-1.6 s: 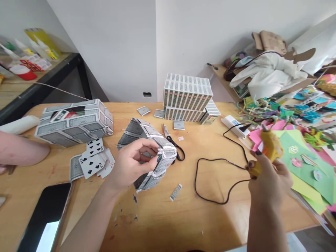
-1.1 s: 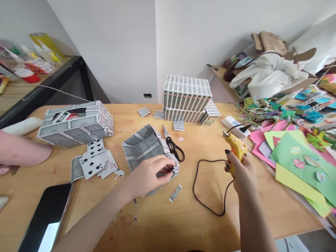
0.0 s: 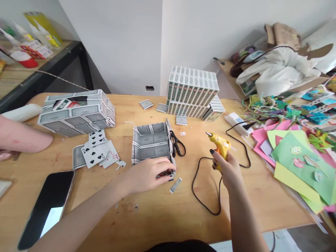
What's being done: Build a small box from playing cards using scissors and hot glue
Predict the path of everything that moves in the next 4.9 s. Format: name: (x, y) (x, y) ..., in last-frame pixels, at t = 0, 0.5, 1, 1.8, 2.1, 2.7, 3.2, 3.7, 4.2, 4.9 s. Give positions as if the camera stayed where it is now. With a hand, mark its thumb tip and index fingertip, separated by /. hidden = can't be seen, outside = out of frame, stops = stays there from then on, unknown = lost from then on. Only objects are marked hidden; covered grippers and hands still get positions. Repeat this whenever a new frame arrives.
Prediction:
yellow hot glue gun: (220, 144) (214, 144) (213, 145) (197, 125) (172, 114) stops
left hand: (170, 177)/(176, 174) (172, 179)/(175, 178) (173, 178)/(175, 179) (168, 183)/(169, 183) (162, 185)/(164, 184) (160, 187)/(163, 184) stops
right hand: (211, 151)/(215, 154) (206, 152)/(209, 154) (205, 153)/(208, 155) (183, 140)/(189, 136) (165, 131)/(169, 125) (165, 129)/(168, 124) stops

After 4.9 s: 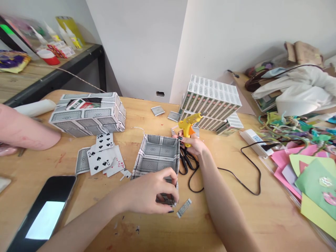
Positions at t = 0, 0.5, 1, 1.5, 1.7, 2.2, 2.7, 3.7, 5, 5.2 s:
open playing-card box: (157, 164) (157, 164) (157, 163) (157, 164) (157, 164) (157, 164) (158, 164) (149, 153) (143, 147) (142, 147)
yellow hot glue gun: (188, 124) (188, 124) (189, 124) (189, 124) (191, 124) (191, 125) (191, 126) hidden (224, 163) (224, 163)
left hand: (170, 211)/(174, 209) (169, 211)/(174, 209) (169, 212)/(174, 210) (169, 212)/(174, 210) (170, 212)/(174, 209) (171, 210)/(174, 210) (172, 208)/(174, 210) (167, 187)/(172, 184) (159, 161)/(159, 150) (159, 161)/(158, 150)

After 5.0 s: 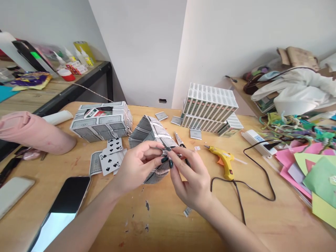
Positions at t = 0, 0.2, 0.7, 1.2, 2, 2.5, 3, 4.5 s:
left hand: (165, 157)/(165, 148) (165, 157)/(164, 148) (164, 157)/(163, 147) (165, 157)/(164, 146) (166, 165)/(168, 147) (166, 164)/(168, 146) (168, 166)/(172, 149) (167, 161)/(169, 151)
right hand: (175, 166)/(167, 152) (173, 167)/(166, 153) (171, 168)/(166, 155) (172, 171)/(165, 155) (174, 177)/(168, 159) (176, 170)/(167, 156) (175, 168)/(169, 153) (176, 172)/(169, 159)

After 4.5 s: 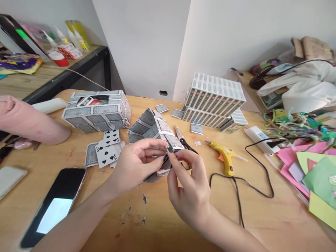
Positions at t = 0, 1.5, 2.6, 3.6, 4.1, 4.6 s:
open playing-card box: (152, 140) (152, 141) (155, 145) (157, 148) (153, 152) (159, 171)
left hand: (166, 157)/(168, 146) (169, 158)/(170, 146) (171, 164)/(173, 145) (167, 176)/(164, 175) (150, 141)/(150, 142) (147, 143)/(149, 127)
right hand: (175, 168)/(168, 154) (177, 160)/(169, 153) (182, 157)/(171, 159) (177, 171)/(172, 183) (184, 144)/(186, 150) (176, 144)/(167, 136)

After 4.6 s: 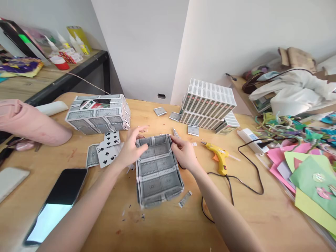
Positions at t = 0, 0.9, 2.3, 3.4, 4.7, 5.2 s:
open playing-card box: (158, 170) (163, 188) (164, 187) (149, 181) (143, 153) (143, 153)
left hand: (146, 144)/(149, 129) (159, 145)/(163, 146) (161, 145)/(168, 146) (169, 145)/(172, 152) (169, 153)/(175, 150) (167, 154)/(175, 151)
right hand: (173, 145)/(166, 137) (171, 147)/(165, 146) (170, 147)/(165, 148) (173, 156)/(173, 147) (189, 155)/(188, 147) (211, 156)/(221, 159)

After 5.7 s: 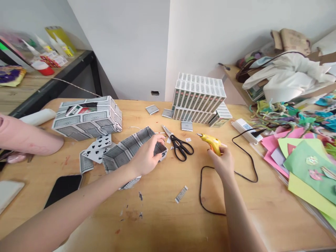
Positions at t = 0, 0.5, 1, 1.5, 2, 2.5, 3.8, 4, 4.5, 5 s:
yellow hot glue gun: (206, 143) (198, 141) (193, 140) (193, 139) (191, 137) (192, 137) (193, 147) (193, 147) (192, 148) (203, 149)

